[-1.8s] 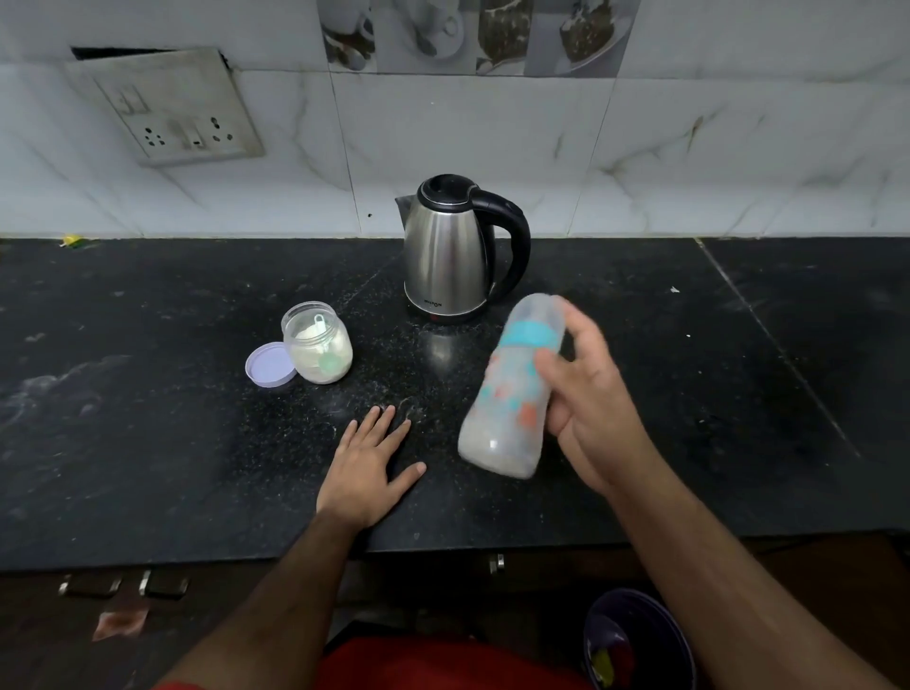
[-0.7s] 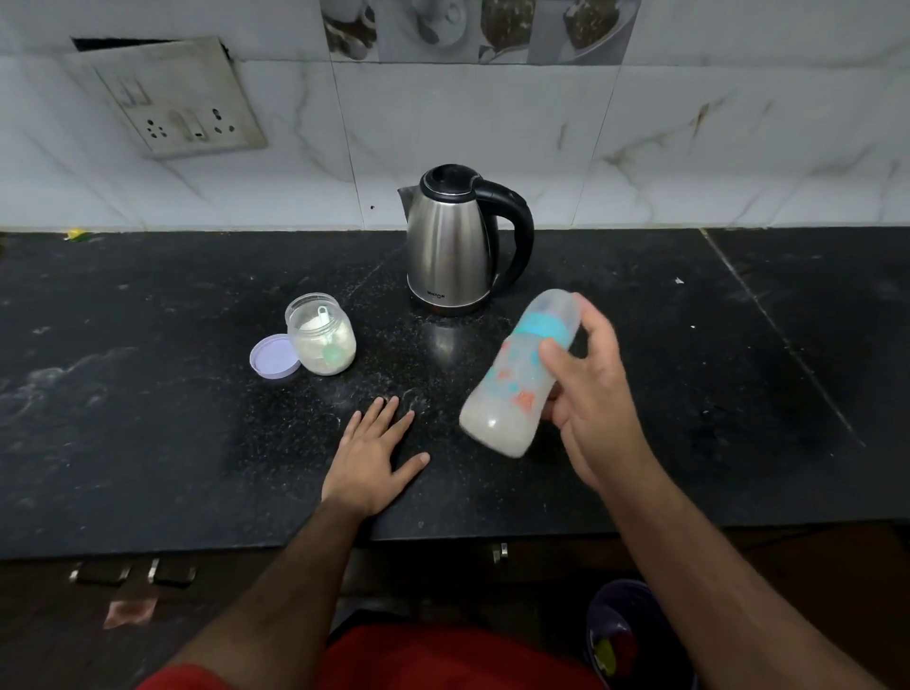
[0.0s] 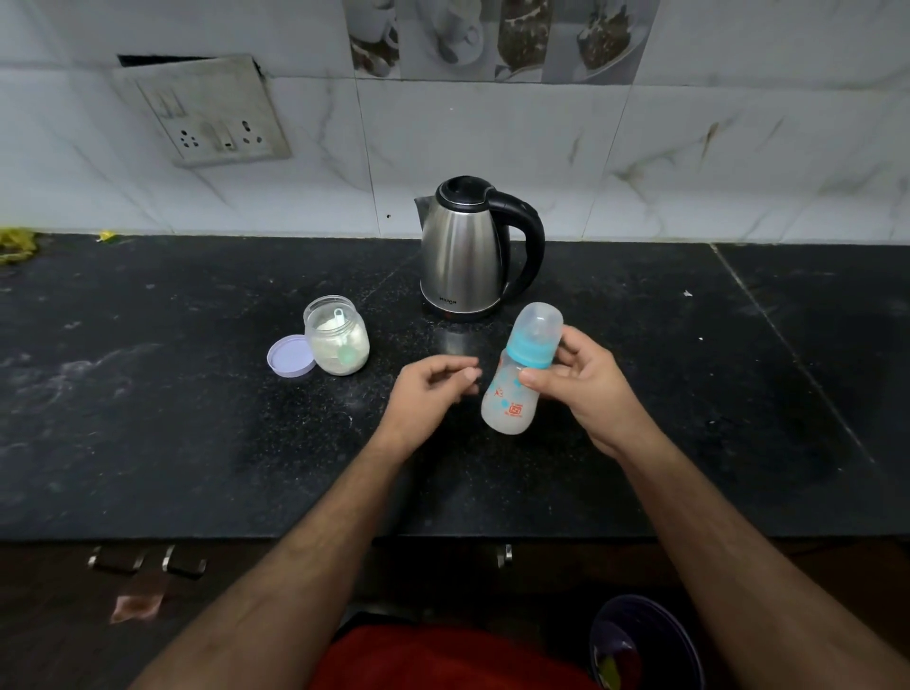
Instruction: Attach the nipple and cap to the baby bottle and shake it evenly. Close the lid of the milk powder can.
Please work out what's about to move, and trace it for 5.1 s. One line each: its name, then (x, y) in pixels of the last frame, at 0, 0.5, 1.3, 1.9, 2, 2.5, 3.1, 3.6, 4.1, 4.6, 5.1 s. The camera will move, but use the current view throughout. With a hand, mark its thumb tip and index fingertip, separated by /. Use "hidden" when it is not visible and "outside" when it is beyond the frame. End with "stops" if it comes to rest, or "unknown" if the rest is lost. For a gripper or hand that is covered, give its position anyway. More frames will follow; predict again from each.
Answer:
baby bottle with teal collar: (522, 368) (513, 359) (495, 310) stops
clear milk powder jar: (337, 337) (337, 337) (337, 337) (337, 337) (337, 337) (337, 337) (337, 337) (342, 335) (369, 330) (385, 340) (396, 341)
lavender jar lid: (291, 356) (291, 356) (291, 356) (291, 356) (291, 356) (291, 356) (291, 356) (291, 356) (291, 356) (299, 355) (346, 293)
left hand: (472, 374)/(477, 362) (484, 367)/(492, 351) (475, 331)/(486, 306) (470, 325)/(468, 302) (469, 333)/(467, 313) (397, 383)/(401, 370) (327, 358)/(297, 329) (346, 350)/(325, 313) (313, 312)/(307, 306) (311, 373)/(292, 324) (342, 285)/(348, 297)
right hand: (521, 379)/(525, 334) (510, 371)/(517, 323) (495, 323)/(496, 286) (499, 322)/(511, 288) (505, 323)/(521, 291) (441, 378)/(447, 359) (371, 365)/(375, 319) (366, 369)/(357, 318) (352, 366)/(381, 305) (371, 376)/(398, 321) (374, 371)/(410, 322)

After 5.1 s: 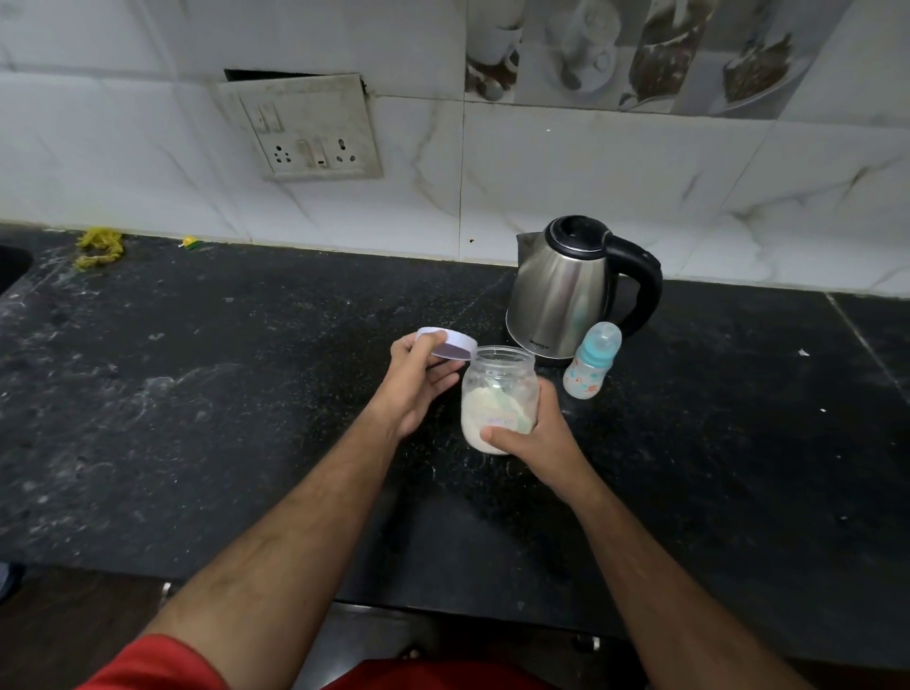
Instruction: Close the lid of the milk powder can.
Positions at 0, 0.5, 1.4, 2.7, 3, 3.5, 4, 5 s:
clear milk powder jar: (499, 401) (532, 390) (510, 395) (509, 398) (512, 402) (525, 388) (521, 399) (526, 394)
lavender jar lid: (448, 343) (470, 330) (512, 338) (509, 352) (511, 340) (535, 327) (526, 339) (532, 365)
left hand: (447, 336)/(444, 342) (462, 322)/(474, 325) (507, 314)/(529, 347) (539, 325)/(526, 343) (550, 345)/(529, 326) (558, 336)/(548, 304) (557, 337)/(531, 296) (516, 389)/(516, 355)
right hand: (479, 437)/(514, 379) (511, 420)/(550, 363) (489, 417)/(524, 368) (477, 427)/(529, 357) (485, 427)/(525, 365) (505, 410)/(532, 352) (503, 423)/(525, 364) (515, 416)/(544, 372)

